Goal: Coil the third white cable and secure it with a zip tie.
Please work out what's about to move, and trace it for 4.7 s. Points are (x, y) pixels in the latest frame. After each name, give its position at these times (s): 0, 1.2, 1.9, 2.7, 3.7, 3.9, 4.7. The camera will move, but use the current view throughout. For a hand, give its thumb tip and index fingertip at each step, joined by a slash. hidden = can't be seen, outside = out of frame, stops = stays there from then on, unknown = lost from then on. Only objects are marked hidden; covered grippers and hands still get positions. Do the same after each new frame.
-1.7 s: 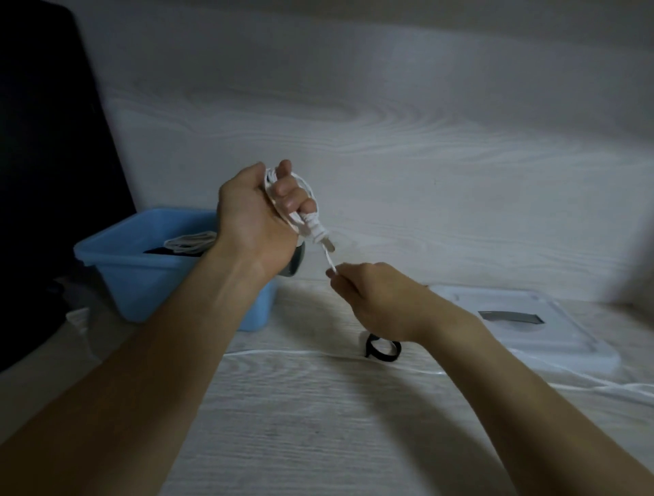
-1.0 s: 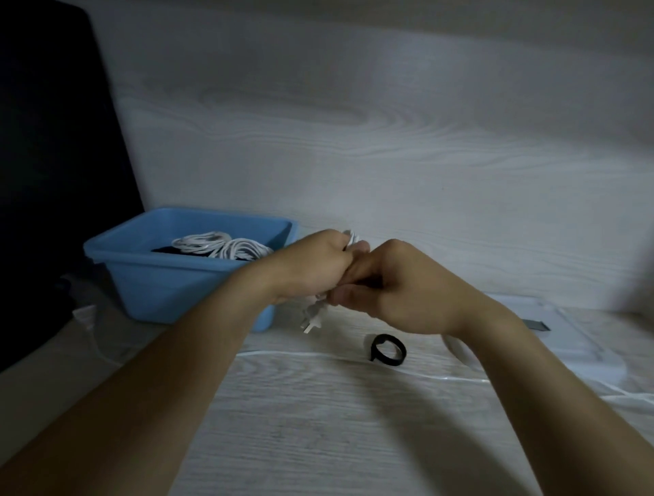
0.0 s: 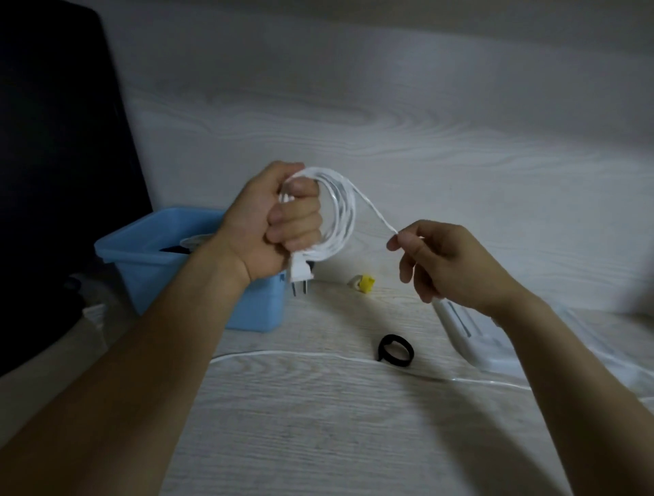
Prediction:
white power cable with plug: (325, 215) (338, 225) (303, 219) (374, 262) (299, 204) (321, 202) (357, 247)
left hand: (311, 170)/(296, 191) (364, 229)/(360, 248) (276, 188)/(284, 188) (385, 221)/(382, 263) (275, 148)/(294, 174) (339, 167)/(341, 191) (362, 196)/(335, 244)
right hand: (400, 232)/(392, 251) (376, 233)/(399, 244) (400, 293)/(443, 287) (403, 225)/(401, 242) (329, 312)/(323, 297) (347, 267)/(348, 289) (397, 226)/(397, 237)

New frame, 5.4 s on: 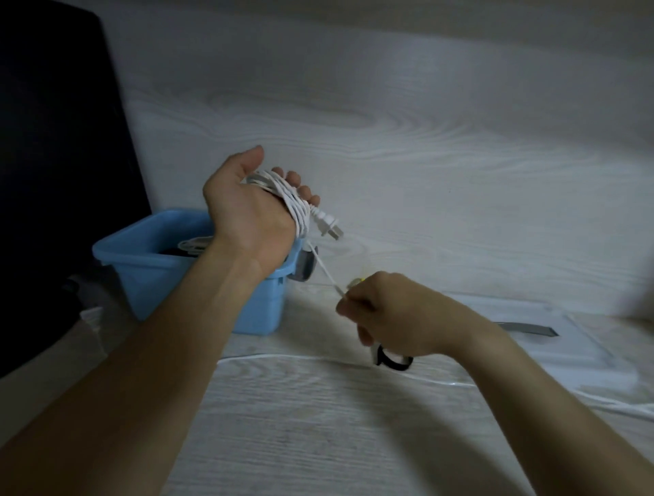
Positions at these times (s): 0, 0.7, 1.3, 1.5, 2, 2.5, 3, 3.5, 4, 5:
white power cable with plug: (289, 202) (346, 276) (364, 309) (346, 280) (313, 213) (341, 236) (356, 266) (327, 209) (325, 209) (353, 238)
left hand: (267, 153)/(280, 173) (398, 232)/(365, 274) (393, 258)/(352, 282) (366, 229)/(333, 255) (308, 167)/(314, 179) (376, 225)/(363, 259) (380, 218)/(348, 262) (268, 153)/(298, 188) (338, 193)/(347, 205) (345, 187)/(335, 227)
right hand: (344, 305)/(364, 329) (359, 252)/(367, 260) (379, 264)/(411, 291) (393, 248)/(411, 284) (349, 274)/(340, 273) (347, 268)/(355, 275) (393, 227)/(390, 240) (390, 231)/(370, 241) (349, 282)/(353, 306) (398, 234)/(382, 233)

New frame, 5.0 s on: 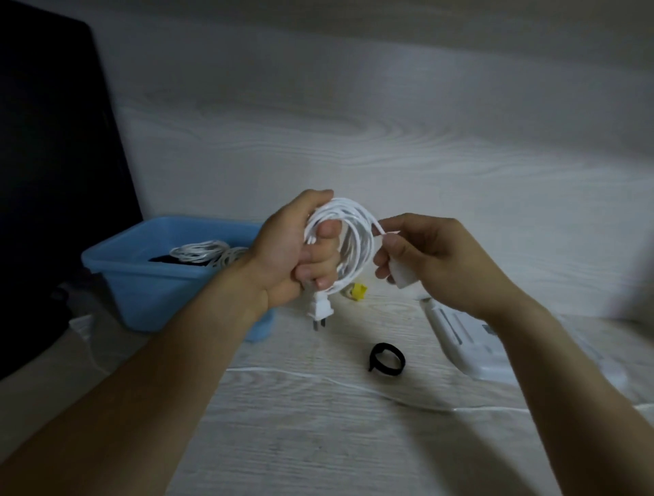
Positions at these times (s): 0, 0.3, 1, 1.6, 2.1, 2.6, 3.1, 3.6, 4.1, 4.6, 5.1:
white power cable with plug: (342, 243) (336, 237) (356, 263) (305, 348) (289, 361) (296, 362) (301, 364) (313, 351) (308, 389) (294, 376) (297, 373)
black cable tie strap: (386, 359) (386, 359) (386, 359) (386, 359) (380, 372) (329, 393) (357, 370) (332, 416) (314, 436) (332, 415) (335, 415)
left hand: (334, 193)/(322, 233) (321, 190)/(318, 227) (341, 229)/(361, 248) (286, 306)/(281, 333) (271, 326)/(264, 355) (269, 328)/(267, 363) (269, 314)/(285, 367) (340, 346)/(346, 371) (300, 330)/(311, 386) (331, 349)/(322, 383) (321, 359)/(307, 394)
right hand: (386, 240)/(371, 239) (370, 236)/(345, 231) (373, 228)/(354, 234) (384, 298)/(368, 289) (375, 354)/(380, 355) (353, 354)/(369, 357) (355, 349)/(359, 362) (352, 356)/(344, 362) (320, 379)/(329, 375) (349, 354)/(332, 354) (342, 363)/(349, 352)

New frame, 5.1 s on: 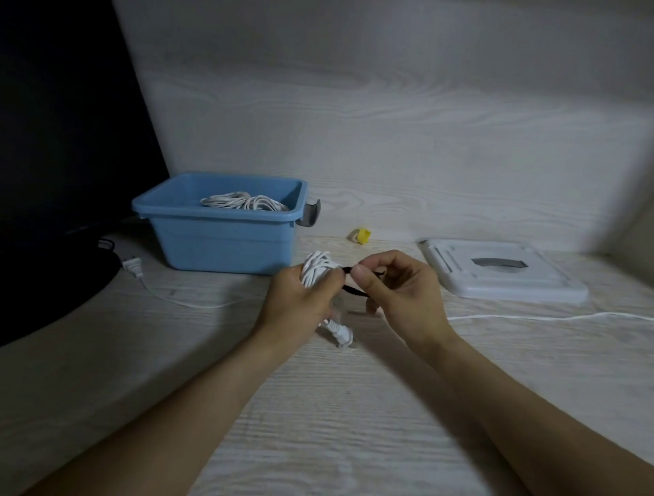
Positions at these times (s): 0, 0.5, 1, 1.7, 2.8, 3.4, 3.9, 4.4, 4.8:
white power cable with plug: (320, 281) (298, 277) (304, 277) (318, 277) (319, 285) (323, 262) (319, 265) (328, 279) (327, 263)
black cable tie strap: (355, 282) (326, 287) (329, 273) (356, 286) (326, 292) (332, 289) (338, 287) (310, 276) (320, 282)
left hand: (337, 273)/(329, 293) (318, 271)/(322, 285) (327, 258)/(321, 284) (336, 264)/(328, 290) (308, 264)/(319, 300) (337, 262)/(340, 292) (329, 258)/(341, 286) (344, 263)/(348, 279) (337, 257)/(339, 281)
right hand: (355, 271)/(359, 266) (356, 280)/(346, 259) (347, 288)/(340, 285) (340, 285)/(341, 283) (331, 303)/(330, 303) (336, 286)/(340, 286) (339, 286)/(361, 283) (336, 296)/(350, 286) (332, 293)/(347, 283)

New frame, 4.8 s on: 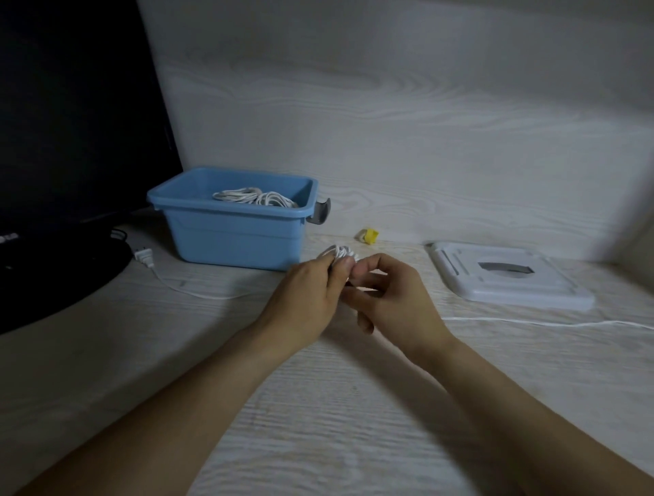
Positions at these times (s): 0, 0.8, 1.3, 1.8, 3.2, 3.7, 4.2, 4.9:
white power cable with plug: (338, 260) (329, 319) (348, 298) (360, 300) (341, 293) (332, 281) (330, 285) (342, 290)
black cable tie strap: (331, 278) (352, 291) (368, 274) (366, 278) (334, 279) (338, 263) (340, 268) (351, 262)
left hand: (348, 254)/(349, 278) (348, 254)/(349, 303) (363, 293)/(365, 295) (346, 284)/(369, 276) (333, 268)/(336, 269) (337, 259)/(328, 263) (339, 260)/(335, 263) (347, 265)/(340, 270)
right hand: (342, 289)/(358, 279) (347, 283)/(344, 280) (369, 262)/(373, 262) (375, 257)/(372, 262) (373, 245)/(386, 238) (357, 286)/(338, 271) (334, 286)/(335, 287) (365, 260)/(357, 273)

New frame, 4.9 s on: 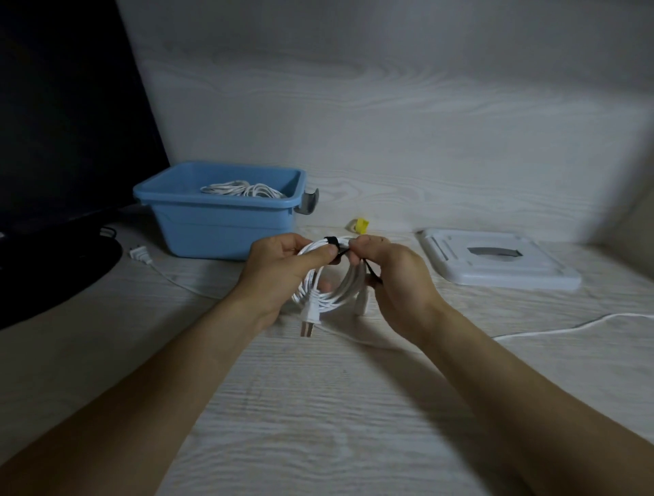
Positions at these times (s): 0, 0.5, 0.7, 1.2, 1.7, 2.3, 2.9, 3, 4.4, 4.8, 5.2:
white power cable with plug: (329, 276) (333, 293) (341, 292) (338, 282) (348, 292) (349, 289) (341, 281) (339, 277) (349, 298) (330, 288) (330, 290)
black cable tie strap: (337, 248) (334, 258) (344, 262) (346, 235) (358, 260) (356, 269) (351, 260) (347, 256) (352, 275) (347, 264) (342, 251)
left hand: (334, 251)/(327, 257) (340, 257)/(338, 268) (340, 254)/(339, 267) (335, 248)/(340, 265) (351, 267)/(347, 272) (328, 274)/(342, 269) (333, 256)/(333, 255) (334, 251)/(334, 250) (341, 273)/(344, 273) (328, 259)/(325, 265) (334, 234)/(343, 271)
right hand: (351, 247)/(343, 259) (340, 245)/(333, 255) (352, 237)/(343, 248) (359, 253)/(341, 243) (359, 243)/(360, 226) (349, 261)/(347, 260) (350, 236)/(348, 279) (353, 238)/(335, 271) (347, 257)/(346, 270) (338, 248)/(336, 266) (341, 253)/(336, 253)

